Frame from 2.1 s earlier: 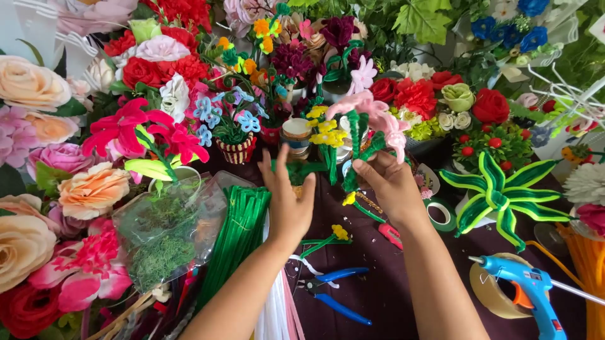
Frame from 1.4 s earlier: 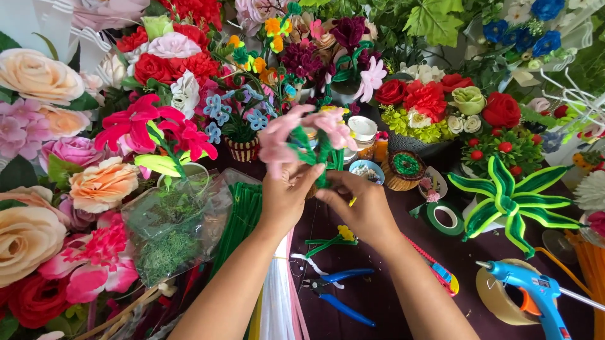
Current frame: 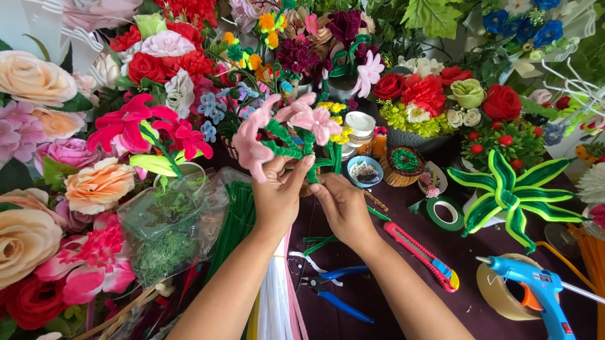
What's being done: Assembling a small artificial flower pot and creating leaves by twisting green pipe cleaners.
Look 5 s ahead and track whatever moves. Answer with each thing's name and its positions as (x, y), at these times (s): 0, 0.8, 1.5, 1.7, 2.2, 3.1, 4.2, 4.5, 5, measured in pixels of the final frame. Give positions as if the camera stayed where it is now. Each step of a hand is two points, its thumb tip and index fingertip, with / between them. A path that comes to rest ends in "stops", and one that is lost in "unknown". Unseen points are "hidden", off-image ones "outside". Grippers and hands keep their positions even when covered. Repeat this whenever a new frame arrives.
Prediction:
pink pipe-cleaner flower bunch: (286, 134) (287, 136) (298, 159) (301, 123) (286, 124) (299, 136) (297, 134) (308, 139) (323, 147)
small woven pot with dark brown rim: (403, 165) (403, 165) (403, 165) (403, 165) (400, 158) (387, 220) (374, 236) (374, 233) (377, 229)
small yellow flower sprig: (322, 242) (322, 242) (322, 242) (322, 242) (322, 242) (322, 242) (365, 175) (364, 165) (364, 165)
left hand: (307, 157)/(303, 153) (312, 158)/(298, 146) (308, 161)/(307, 138) (323, 172)/(319, 165) (314, 162)/(312, 151) (321, 168)/(320, 163) (321, 169)/(320, 160) (332, 177)/(331, 166) (347, 188)/(345, 178)
right hand: (313, 184)/(311, 194) (313, 183)/(310, 183) (320, 183)/(309, 203) (315, 183)/(308, 204) (371, 165)/(403, 143) (370, 243)/(396, 197) (377, 185)/(376, 167) (365, 262)/(385, 211) (367, 257)/(390, 209)

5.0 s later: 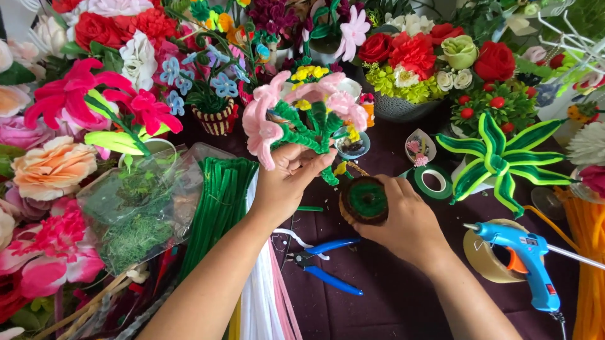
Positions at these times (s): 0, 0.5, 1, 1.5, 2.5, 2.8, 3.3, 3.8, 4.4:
pink pipe-cleaner flower bunch: (302, 115) (334, 145) (348, 170) (347, 180) (347, 187) (349, 192) (344, 200) (341, 198) (351, 203)
small woven pot with dark brown rim: (364, 201) (341, 218) (345, 225) (345, 230) (342, 227) (343, 228) hidden hidden (334, 224)
left hand: (330, 159)/(329, 148) (361, 177)/(354, 168) (372, 187)/(368, 178) (367, 195)/(365, 186) (353, 196)/(355, 188) (351, 198)/(354, 189) (336, 198)/(341, 189) (315, 196)/(328, 181) (274, 168)/(281, 151)
right hand: (354, 231)/(378, 180) (360, 207)/(356, 193) (348, 209)/(357, 204) (353, 208)/(353, 204) (353, 199)/(353, 195) (346, 203)/(358, 208) (367, 215)/(371, 193) (389, 191)/(383, 178) (305, 128)/(298, 118)

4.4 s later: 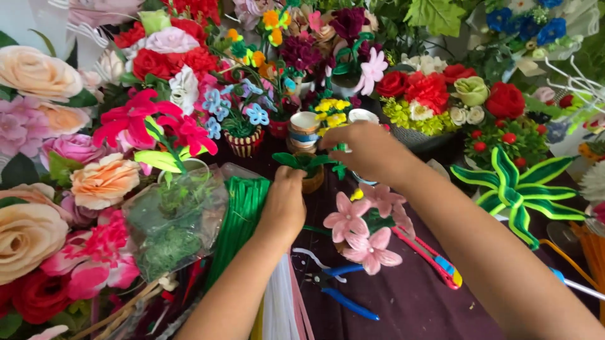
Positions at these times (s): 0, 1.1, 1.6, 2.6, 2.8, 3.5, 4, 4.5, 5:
pink pipe-cleaner flower bunch: (369, 227) (369, 227) (369, 227) (362, 220) (362, 215) (364, 204) (369, 206) (369, 205) (379, 209)
small woven pot with dark brown rim: (352, 247) (352, 247) (352, 247) (349, 248) (354, 245) (358, 245) (362, 245) (363, 245) (367, 246)
green pipe-cleaner leaf: (320, 161) (318, 170) (317, 167) (413, 261) hidden hidden hidden hidden (410, 238)
left hand: (297, 190)/(304, 174) (317, 194)/(313, 188) (314, 190)/(316, 194) (348, 240)/(353, 209) (345, 236)/(352, 222) (369, 218)/(363, 195) (372, 223)/(361, 198) (374, 226)/(359, 201) (381, 230)/(359, 203)
right hand: (330, 155)/(323, 145) (326, 166)/(321, 166) (324, 159)/(321, 157) (405, 255)/(398, 243) (398, 240)/(394, 238) (386, 228)/(386, 233) (387, 229)/(383, 230) stops

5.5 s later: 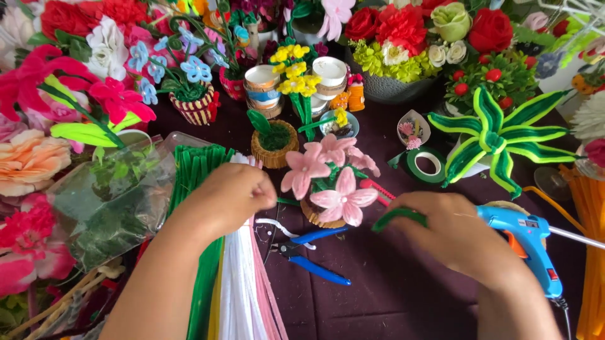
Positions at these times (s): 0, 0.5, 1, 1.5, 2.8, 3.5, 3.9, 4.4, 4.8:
green pipe-cleaner leaf: (399, 217) (347, 164) (298, 109) (286, 131) (285, 146) (283, 154) (310, 190) (369, 164) (483, 189)
left hand: (265, 199)/(271, 205) (329, 189)/(324, 191) (317, 155)/(312, 177) (311, 151)/(322, 142) (315, 160)/(316, 167) (318, 163)/(328, 153) (325, 183)/(321, 175) (336, 187)/(330, 173) (229, 146)/(250, 137)
right hand: (397, 219)/(389, 213) (340, 169)/(310, 150) (323, 161)/(325, 151) (333, 158)/(334, 153) (338, 168)/(332, 162) (341, 166)/(335, 159) (334, 181)/(322, 187) (356, 192)/(379, 124) (493, 179)/(502, 174)

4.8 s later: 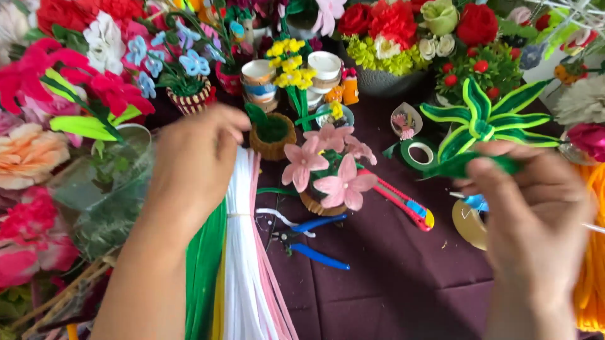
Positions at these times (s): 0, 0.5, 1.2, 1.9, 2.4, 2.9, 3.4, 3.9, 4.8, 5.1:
pink pipe-cleaner flower bunch: (329, 168) (324, 166) (321, 163) (322, 164) (325, 166) (332, 167) (330, 169) (334, 178) stops
green pipe-cleaner leaf: (470, 166) (372, 164) hidden hidden hidden hidden hidden hidden hidden hidden
small tan woven pot: (273, 136) (273, 136) (273, 136) (273, 136) (273, 136) (273, 136) (273, 136) (273, 136) (273, 136) (257, 122)
left hand: (228, 132)/(248, 124) (325, 193)/(319, 166) (341, 199)/(334, 169) (336, 207)/(332, 174) (334, 217)/(333, 181) (336, 224)/(337, 188) (319, 225)/(325, 187) (321, 230)/(328, 190) (327, 222)/(330, 179) (324, 222)/(328, 179)
right hand: (478, 156)/(486, 151) (362, 164)/(363, 160) (344, 176)/(356, 172) (340, 175)/(346, 173) (342, 172)/(347, 167) (344, 173)/(346, 164) (349, 176)/(350, 168) (351, 183)/(352, 159) (248, 119)/(244, 127) (259, 104)/(250, 104)

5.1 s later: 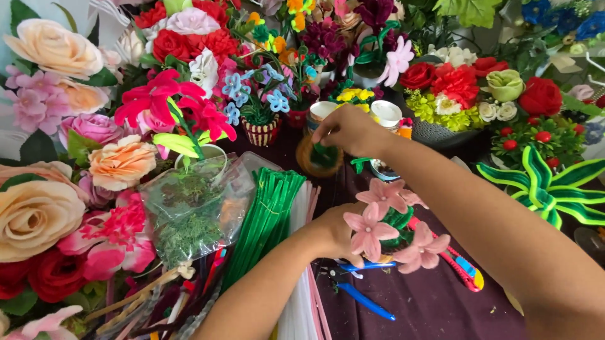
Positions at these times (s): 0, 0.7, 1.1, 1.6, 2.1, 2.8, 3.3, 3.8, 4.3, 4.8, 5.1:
green pipe-cleaner leaf: (322, 151) (329, 150) (329, 153) (331, 114) (408, 157) (406, 127) (383, 144) (388, 150) (383, 145) (398, 150) (406, 152)
small tan woven pot: (320, 157) (327, 168) (326, 167) (324, 164) (344, 175) hidden hidden hidden hidden hidden hidden
left hand: (375, 264)/(380, 220) (341, 199)/(338, 168) (349, 198)/(332, 169) (351, 194)/(331, 163) (343, 152)/(352, 144) (434, 143)/(418, 148) (405, 152)/(389, 145) (413, 161)/(371, 133) (404, 151)/(357, 121) (426, 169)/(377, 122) (428, 177)/(384, 129)
right hand: (323, 141)/(315, 140) (330, 146)/(321, 136) (332, 146)/(324, 144) (333, 106)/(327, 107) (423, 141)/(408, 122) (454, 163)/(449, 150) (435, 170)/(438, 167) (444, 170)/(441, 171) (425, 177)/(436, 164) (422, 187)/(419, 198) (439, 193)/(423, 204)

